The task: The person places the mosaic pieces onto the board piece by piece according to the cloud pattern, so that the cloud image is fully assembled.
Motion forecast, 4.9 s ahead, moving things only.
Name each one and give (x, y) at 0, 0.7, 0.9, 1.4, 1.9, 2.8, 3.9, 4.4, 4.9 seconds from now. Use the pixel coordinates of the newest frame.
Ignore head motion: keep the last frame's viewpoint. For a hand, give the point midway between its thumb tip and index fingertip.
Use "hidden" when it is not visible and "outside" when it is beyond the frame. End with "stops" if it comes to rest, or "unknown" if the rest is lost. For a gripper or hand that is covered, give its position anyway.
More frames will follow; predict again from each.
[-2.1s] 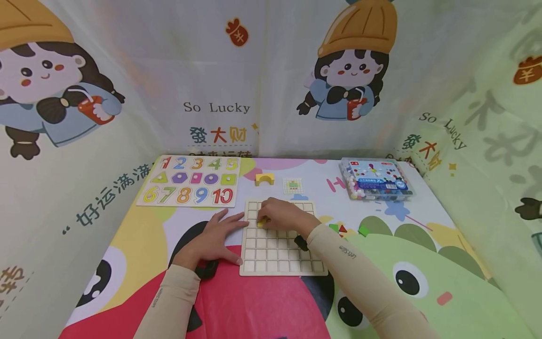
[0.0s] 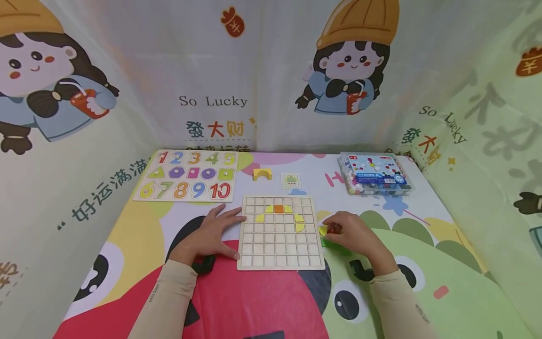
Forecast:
yellow quarter-circle mosaic piece: (324, 231) (323, 229) (324, 228) (325, 228) (321, 228) (272, 227) (260, 226) stops
right hand: (325, 233) (323, 233) (326, 233) (326, 232) (322, 233) (272, 232) (258, 232) stops

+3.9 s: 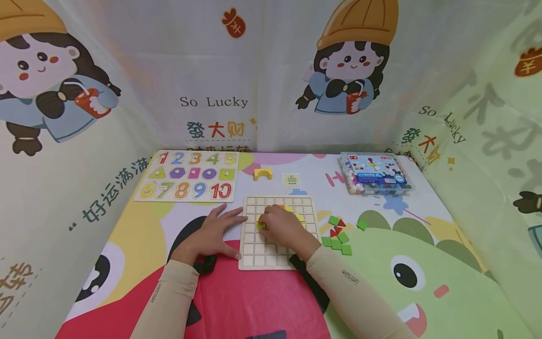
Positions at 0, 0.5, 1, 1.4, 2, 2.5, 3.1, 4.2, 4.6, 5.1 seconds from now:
green square mosaic piece: (336, 244) (336, 244) (336, 244) (336, 244) hidden hidden (337, 244) (330, 233) (302, 223) (279, 219)
right hand: (259, 231) (259, 231) (259, 230) (271, 232) (309, 232) (332, 241) (336, 248) (331, 237) (302, 227) (277, 224)

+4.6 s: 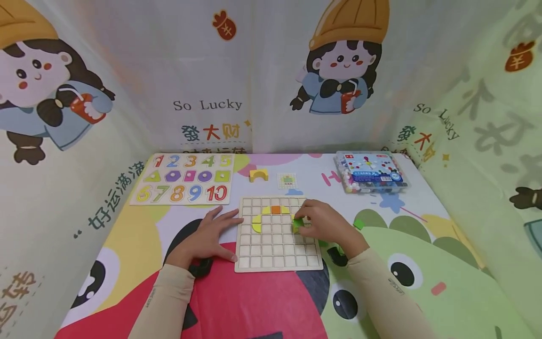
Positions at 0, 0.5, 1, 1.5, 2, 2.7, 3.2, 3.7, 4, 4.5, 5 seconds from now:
green square mosaic piece: (298, 223) (275, 220) (269, 218) stops
right hand: (297, 228) (273, 224) (268, 224) (266, 225) (264, 224) (267, 228) (296, 234) (325, 240) stops

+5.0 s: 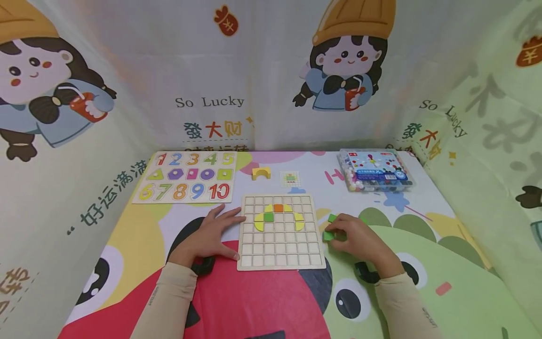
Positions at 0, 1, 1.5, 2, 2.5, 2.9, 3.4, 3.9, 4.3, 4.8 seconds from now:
green square mosaic piece: (329, 235) (285, 217) (279, 218) stops
right hand: (329, 240) (284, 219) (278, 221) (278, 220) (276, 221) (279, 222) (294, 224) (323, 231) (336, 241) (346, 251)

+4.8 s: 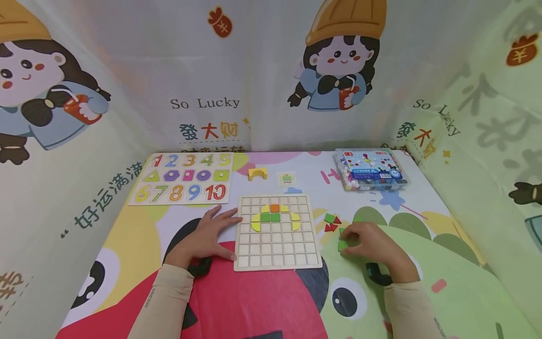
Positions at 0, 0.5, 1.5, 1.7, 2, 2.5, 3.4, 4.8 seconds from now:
green square mosaic piece: (342, 246) (342, 244) (320, 230) (310, 221) (296, 217) (286, 217) stops
right hand: (342, 249) (344, 249) (322, 232) (311, 224) (297, 220) (286, 219) (285, 220) (327, 233)

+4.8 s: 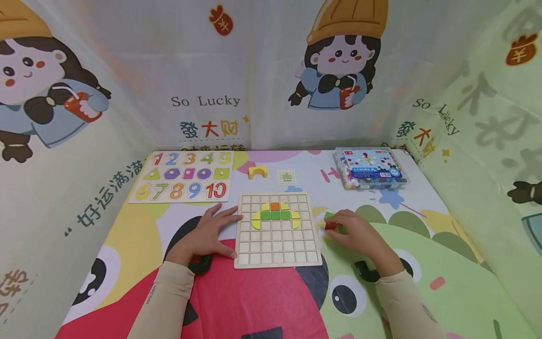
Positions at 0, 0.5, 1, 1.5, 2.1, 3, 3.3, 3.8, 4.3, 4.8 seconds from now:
green square mosaic piece: hidden (344, 229) (343, 230) (345, 230) (342, 224) (290, 221) (275, 221) (267, 225) stops
right hand: (327, 231) (341, 233) (345, 233) (345, 234) (342, 228) (290, 225) (274, 225) (264, 229) stops

